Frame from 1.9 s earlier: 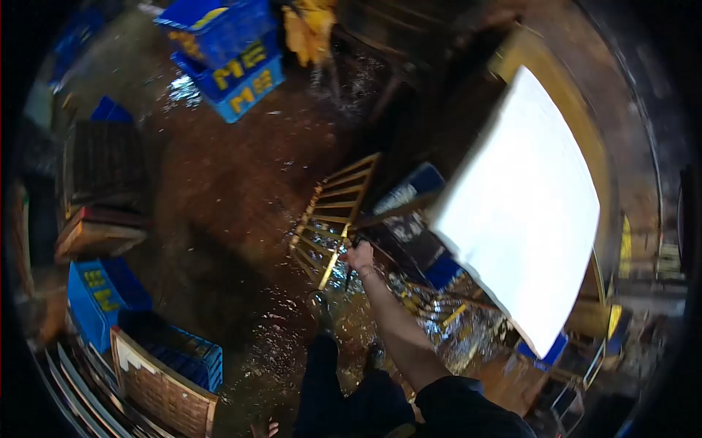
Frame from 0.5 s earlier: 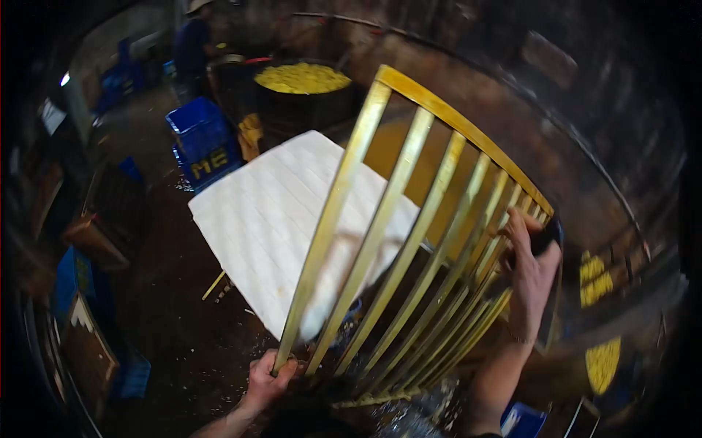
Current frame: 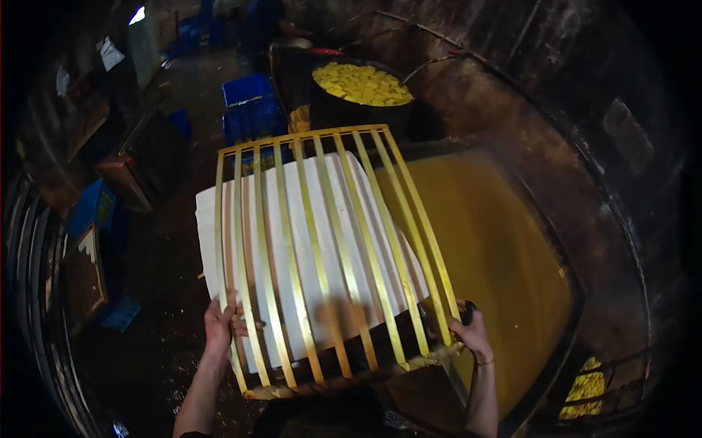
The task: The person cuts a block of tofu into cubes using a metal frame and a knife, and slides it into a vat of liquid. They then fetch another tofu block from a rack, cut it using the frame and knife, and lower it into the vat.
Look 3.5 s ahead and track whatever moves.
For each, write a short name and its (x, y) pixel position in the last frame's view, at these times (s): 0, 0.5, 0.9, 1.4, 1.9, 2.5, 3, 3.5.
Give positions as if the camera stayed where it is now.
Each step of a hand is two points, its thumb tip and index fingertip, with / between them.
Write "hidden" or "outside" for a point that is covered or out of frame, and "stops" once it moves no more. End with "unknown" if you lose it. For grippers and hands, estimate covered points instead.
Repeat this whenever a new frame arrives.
yellow slatted metal cutting frame: (327, 254) (310, 252) (306, 253) (306, 252) (305, 255) (300, 258) (311, 248) (311, 248)
black-handled knife: (465, 313) (439, 280) (434, 280) (439, 277) (441, 275) (442, 275) (427, 326) (410, 193)
left hand: (231, 299)/(232, 292) (234, 303)/(223, 295) (235, 302)/(224, 293) (237, 303)/(225, 295) (259, 378)/(255, 377) (262, 375)/(258, 373) (376, 351)/(358, 332) (346, 268)/(330, 243)
right hand: (449, 314)/(450, 301) (428, 285)/(428, 268) (423, 284)/(421, 269) (427, 281)/(424, 265) (425, 283)/(421, 267) (425, 284)/(422, 269) (433, 312)/(418, 323) (411, 186)/(408, 187)

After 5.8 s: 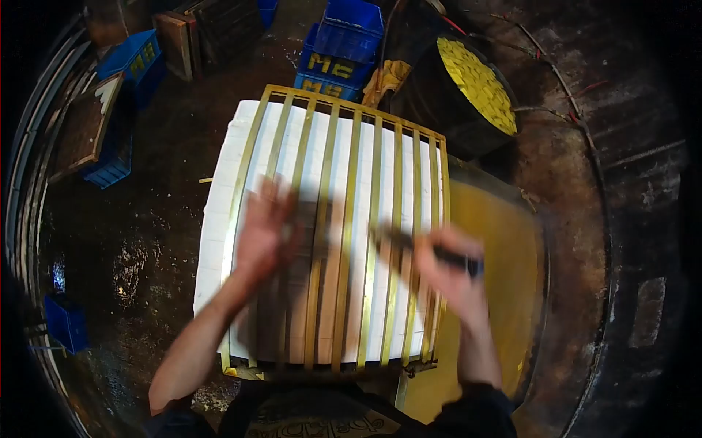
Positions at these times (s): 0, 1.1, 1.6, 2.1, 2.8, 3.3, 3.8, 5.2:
black-handled knife: (426, 247) (370, 192) (338, 101) (316, 329) (272, 356) (272, 150) (247, 100) hidden
left hand: (297, 228)/(290, 190) (235, 204)/(237, 168) (233, 203)/(236, 169) (237, 204)/(235, 169) (240, 203)/(235, 170) (238, 201)/(234, 171) (238, 201)/(232, 169) (252, 274)/(257, 244)
right hand: (420, 242)/(420, 249) (351, 194)/(356, 200) (323, 98)/(332, 105) (294, 319)/(301, 322) (258, 343)/(269, 339) (250, 153)/(260, 160) (232, 102)/(238, 107) (248, 350)/(257, 348)

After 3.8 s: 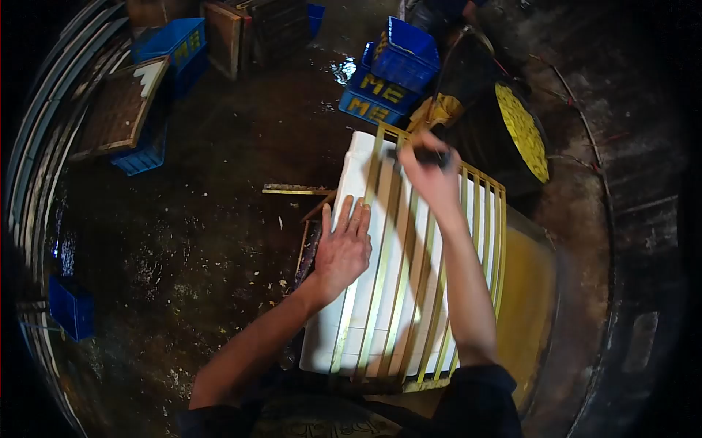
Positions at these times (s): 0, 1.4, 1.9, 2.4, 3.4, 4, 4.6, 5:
yellow slatted metal cutting frame: (426, 257) (426, 257) (413, 274) (398, 384) (292, 333) stops
large white tofu block: (406, 257) (406, 257) (406, 257) (406, 257) (406, 257) (406, 257) (407, 274) (449, 286)
thin square tofu board: hidden hidden hidden hidden hidden hidden (422, 270) (469, 279)
small white tofu cube: hidden hidden hidden hidden hidden (314, 373) (354, 362) (430, 377)
left hand: (366, 236)/(363, 204) (378, 303)/(391, 278) (434, 140)/(428, 141) outside/(394, 428) (359, 189)/(364, 184) (383, 121)/(393, 119) (385, 142)/(393, 162) (441, 160)/(447, 179)
right hand: (406, 153)/(409, 160) (320, 365)/(328, 363) (394, 390)/(387, 377) outside (323, 391)/(329, 390) (322, 377)/(325, 386) (324, 362)/(339, 354) (385, 383)/(398, 375)

